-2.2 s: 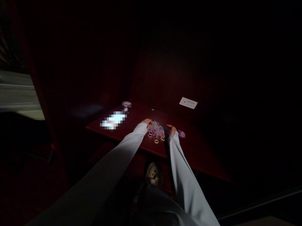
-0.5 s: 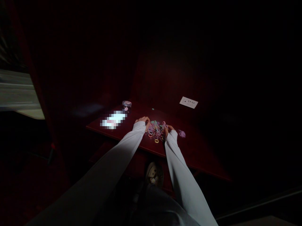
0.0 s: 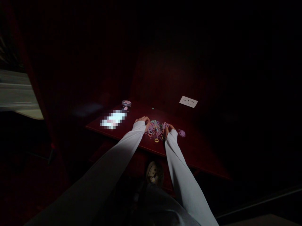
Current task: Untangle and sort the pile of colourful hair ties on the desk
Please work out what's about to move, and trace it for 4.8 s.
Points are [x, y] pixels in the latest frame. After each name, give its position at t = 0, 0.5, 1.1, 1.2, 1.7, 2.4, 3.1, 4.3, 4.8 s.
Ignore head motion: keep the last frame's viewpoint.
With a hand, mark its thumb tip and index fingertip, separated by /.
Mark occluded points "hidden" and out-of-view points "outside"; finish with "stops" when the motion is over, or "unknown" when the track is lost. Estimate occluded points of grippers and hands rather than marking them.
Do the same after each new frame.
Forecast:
left hand: [148, 122]/[149, 123] [148, 122]/[150, 123] [149, 122]/[150, 124] [149, 122]/[150, 124] [149, 123]/[150, 124] [149, 123]/[150, 124] [149, 123]/[150, 124] [149, 125]/[151, 125] [152, 128]/[155, 128]
right hand: [166, 124]/[164, 124] [161, 126]/[161, 124] [157, 129]/[156, 127] [158, 129]/[157, 128] [161, 125]/[160, 125] [156, 127]/[154, 125] [160, 121]/[160, 122] [164, 121]/[164, 124] unknown

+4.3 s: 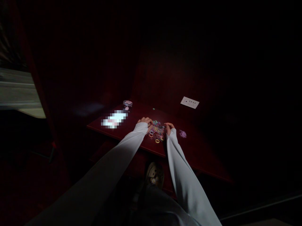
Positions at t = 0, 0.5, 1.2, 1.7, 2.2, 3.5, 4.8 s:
left hand: [150, 125]/[152, 125] [153, 128]/[156, 129] [155, 131]/[158, 129] [155, 133]/[159, 132] [155, 129]/[158, 127] [155, 128]/[158, 127] [153, 128]/[154, 128]

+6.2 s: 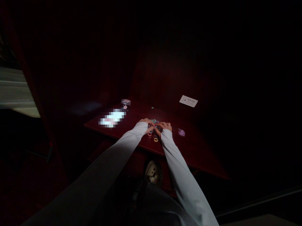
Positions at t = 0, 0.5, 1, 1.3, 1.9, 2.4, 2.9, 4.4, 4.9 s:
small purple hair tie: hidden [156, 127] [157, 126] [157, 126] [184, 132] hidden hidden hidden hidden
left hand: [152, 128]/[154, 127] [151, 125]/[153, 125] [152, 126]/[154, 127] [153, 125]/[155, 126] [152, 125]/[153, 126] [149, 121]/[151, 123] [149, 122]/[151, 123] [148, 121]/[151, 123] [146, 119]/[148, 121]
right hand: [155, 127]/[154, 125] [157, 127]/[156, 126] [157, 125]/[156, 126] [157, 125]/[157, 128] [186, 127]/[185, 132] [175, 127]/[174, 127] [152, 136]/[152, 136] [188, 129]/[187, 134] [190, 136]/[189, 135]

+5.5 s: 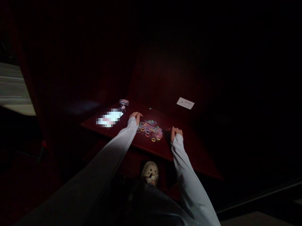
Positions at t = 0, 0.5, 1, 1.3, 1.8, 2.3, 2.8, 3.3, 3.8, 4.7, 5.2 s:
left hand: [138, 115]/[143, 117] [139, 121]/[142, 121] [140, 123]/[144, 122] [148, 125]/[148, 123] [145, 125]/[149, 125] [143, 121]/[145, 121] [146, 119]/[146, 118] [140, 117]/[141, 118] [138, 114]/[140, 118] [150, 128]/[152, 129] [149, 127]/[151, 124]
right hand: [172, 127]/[167, 131] [150, 131]/[148, 129] [157, 127]/[155, 130] [156, 127]/[154, 128] [154, 131]/[152, 130] [157, 129]/[155, 128] [160, 126]/[157, 125] [164, 128]/[162, 131] [160, 127]/[158, 125] unknown

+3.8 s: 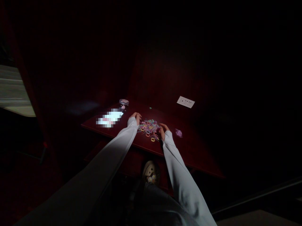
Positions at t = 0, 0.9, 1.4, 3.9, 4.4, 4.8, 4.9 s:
left hand: [138, 113]/[140, 117] [150, 128]/[152, 128] [149, 126]/[151, 123] [134, 109]/[142, 113] [136, 111]/[143, 116] stops

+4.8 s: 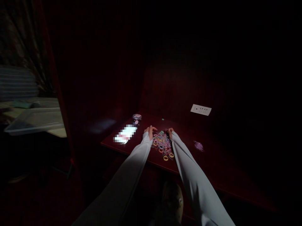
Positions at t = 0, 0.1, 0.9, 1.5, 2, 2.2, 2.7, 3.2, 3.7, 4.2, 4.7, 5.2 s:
left hand: [150, 126]/[157, 130] [148, 125]/[156, 130] [154, 130]/[156, 130] [156, 132]/[158, 133] [153, 128]/[157, 131] [154, 127]/[159, 134] [155, 127]/[158, 137] [159, 130]/[161, 139] [158, 129]/[160, 139] [159, 130]/[160, 140] [161, 132]/[160, 140] [166, 141]/[165, 141]

